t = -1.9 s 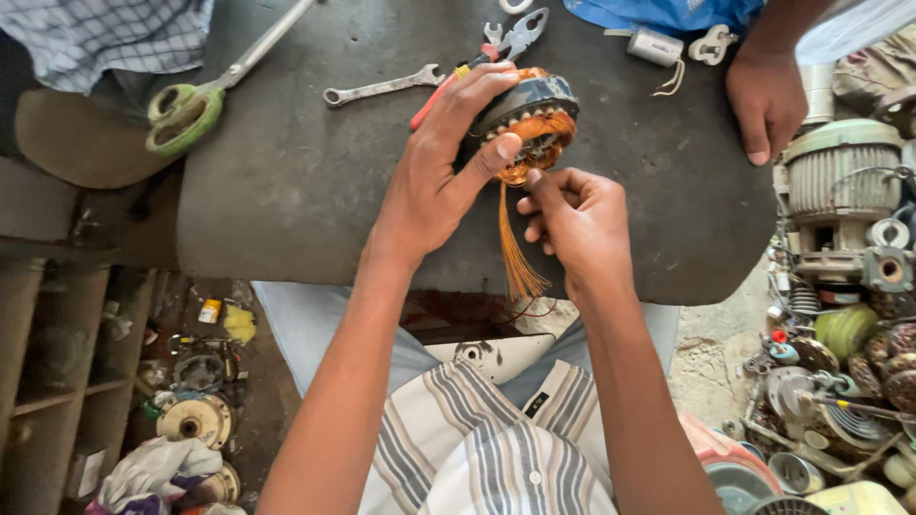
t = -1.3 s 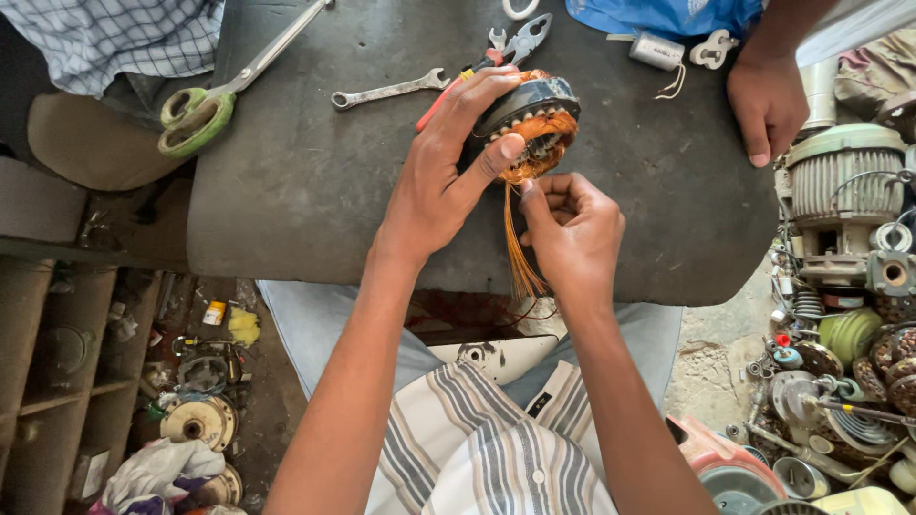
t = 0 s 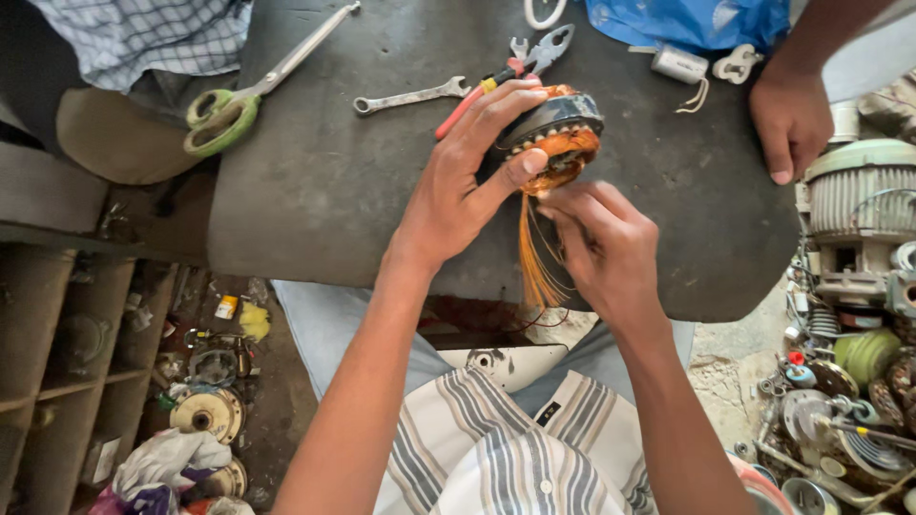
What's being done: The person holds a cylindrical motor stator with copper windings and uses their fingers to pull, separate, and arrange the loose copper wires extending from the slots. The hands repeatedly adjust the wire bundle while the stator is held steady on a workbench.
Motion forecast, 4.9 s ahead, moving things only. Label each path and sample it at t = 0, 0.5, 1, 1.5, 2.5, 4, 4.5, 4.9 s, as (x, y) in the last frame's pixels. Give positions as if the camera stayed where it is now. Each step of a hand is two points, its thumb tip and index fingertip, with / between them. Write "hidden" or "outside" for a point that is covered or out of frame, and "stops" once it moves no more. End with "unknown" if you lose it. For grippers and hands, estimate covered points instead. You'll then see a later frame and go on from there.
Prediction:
left hand: (543, 159)/(537, 94) (549, 166)/(542, 104) (548, 166)/(544, 99) (553, 172)/(545, 103) stops
right hand: (557, 211)/(550, 199) (555, 303)/(545, 288) (618, 208)/(597, 205) (541, 274)/(552, 300) (570, 198)/(555, 179) (573, 210)/(559, 184) (540, 178)/(565, 187) (577, 243)/(571, 239)

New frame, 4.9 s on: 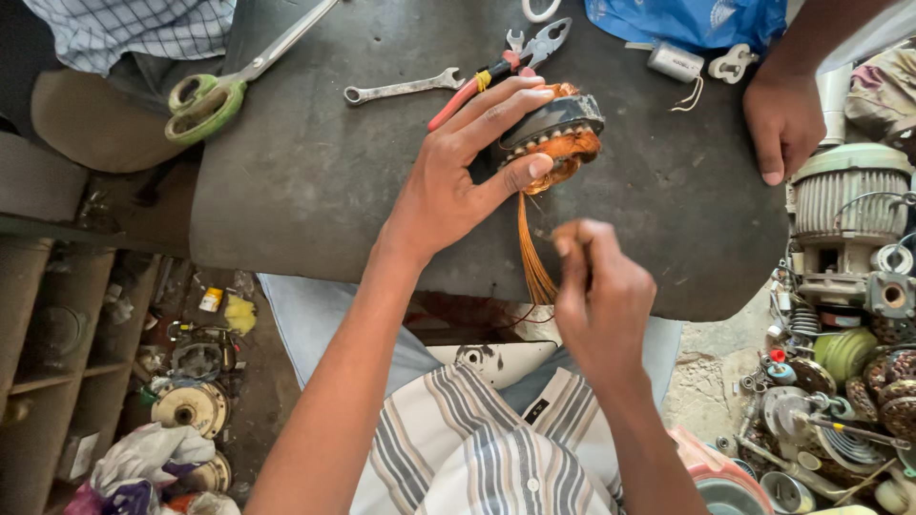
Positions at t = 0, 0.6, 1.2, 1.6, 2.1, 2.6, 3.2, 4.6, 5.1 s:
bundle of loose copper wires: (530, 255) (530, 255) (530, 255) (530, 255) (530, 255) (529, 257) (521, 237) (533, 256) (536, 254)
right hand: (570, 241)/(564, 237) (575, 231)/(575, 219) (555, 189)/(556, 183) (558, 184)/(561, 173) (546, 181)/(551, 185) (552, 207)/(549, 182) (535, 236)/(541, 227) (550, 296)/(556, 300) (563, 194)/(551, 183)

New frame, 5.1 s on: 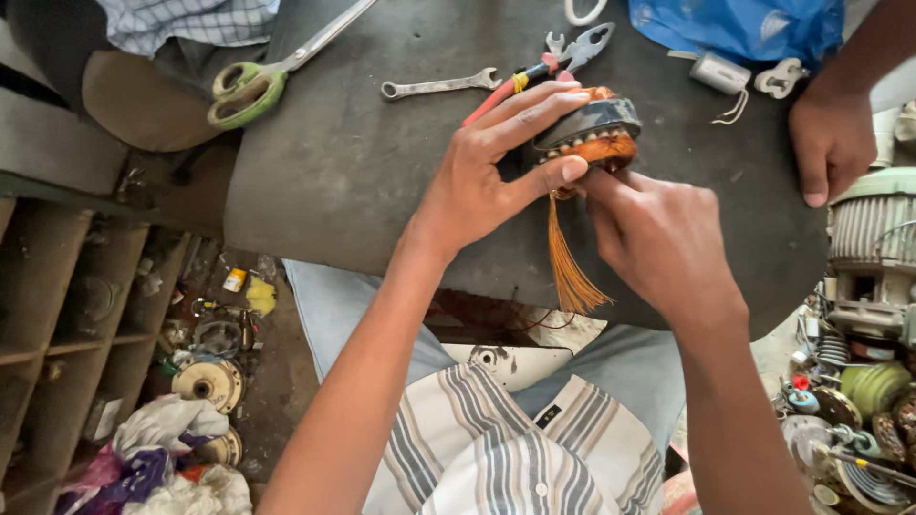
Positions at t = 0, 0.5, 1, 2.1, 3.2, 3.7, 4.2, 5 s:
bundle of loose copper wires: (563, 260) (563, 260) (563, 260) (561, 260) (561, 260) (559, 260) (558, 259) (545, 243)
right hand: (595, 201)/(583, 189) (586, 210)/(585, 191) (591, 189)/(596, 188) (605, 198)/(608, 188) (648, 234)/(650, 233) (613, 200)/(606, 183) (589, 240)/(589, 236) (531, 289)/(536, 289)

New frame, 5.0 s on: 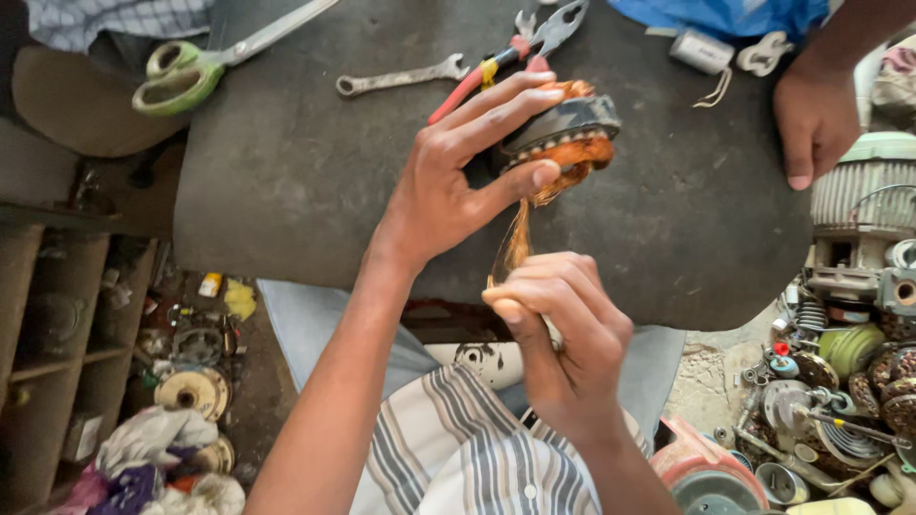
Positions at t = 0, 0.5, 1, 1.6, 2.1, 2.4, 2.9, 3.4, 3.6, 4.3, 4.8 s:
bundle of loose copper wires: (517, 248) (531, 266) (525, 259) (531, 259) (527, 260) (530, 266) (528, 259) (531, 261) (533, 259) (526, 257) (528, 252)
right hand: (502, 301)/(507, 299) (576, 225)/(581, 197) (584, 193)/(585, 188) (564, 225)/(591, 214) (553, 297)/(553, 288) (631, 261)/(630, 260) (551, 182)/(567, 183) (568, 198)/(574, 204) (572, 205)/(574, 215) (560, 208)/(562, 218) (571, 207)/(570, 215)

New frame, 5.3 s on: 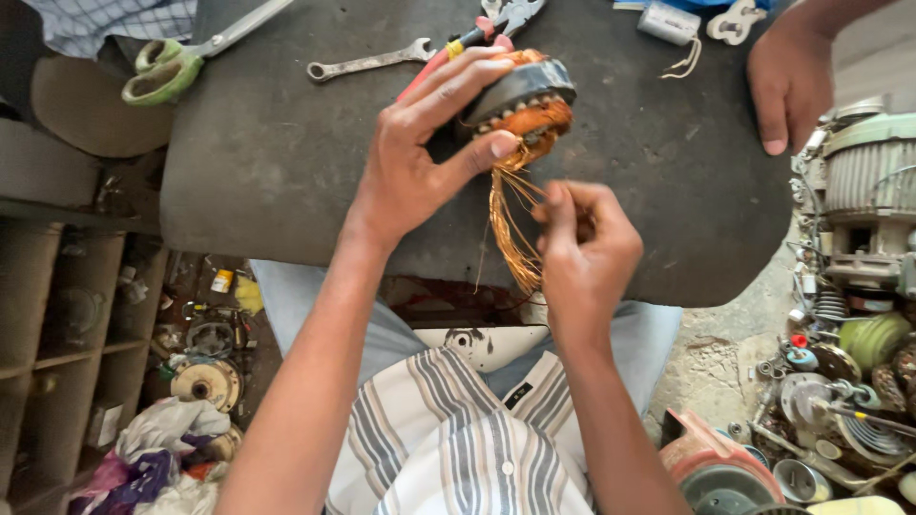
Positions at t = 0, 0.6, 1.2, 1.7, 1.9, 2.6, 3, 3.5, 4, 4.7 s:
bundle of loose copper wires: (508, 235) (508, 234) (494, 234) (505, 213) (493, 204) (482, 233) (505, 246) (485, 239) stops
right hand: (553, 185)/(546, 196) (597, 256)/(605, 246) (526, 280)/(513, 269) (474, 204)/(511, 227) (483, 214)/(497, 254) (468, 299)/(490, 328) (570, 196)/(570, 199) (517, 249)/(502, 224) (565, 223)/(559, 217) (512, 270)/(500, 259)

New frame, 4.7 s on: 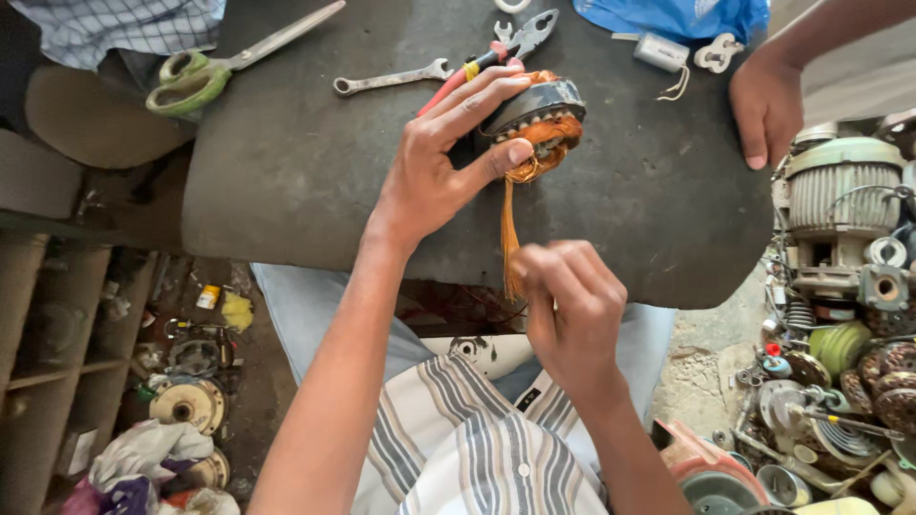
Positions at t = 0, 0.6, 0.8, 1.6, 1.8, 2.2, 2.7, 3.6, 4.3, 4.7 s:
left hand: (532, 152)/(522, 77) (521, 142)/(514, 71) (520, 142)/(515, 72) (520, 139)/(513, 68) (519, 136)/(512, 65) (523, 130)/(513, 70) (526, 130)/(511, 68) (528, 127)/(514, 60) (535, 149)/(536, 81) (535, 147)/(532, 84)
right hand: (532, 270)/(522, 259) (538, 186)/(540, 164) (538, 198)/(543, 190) (562, 173)/(566, 157) (549, 155)/(548, 145) (561, 243)/(564, 243) (558, 301)/(566, 297) (499, 329)/(517, 357) (528, 182)/(544, 151) (537, 174)/(549, 173)

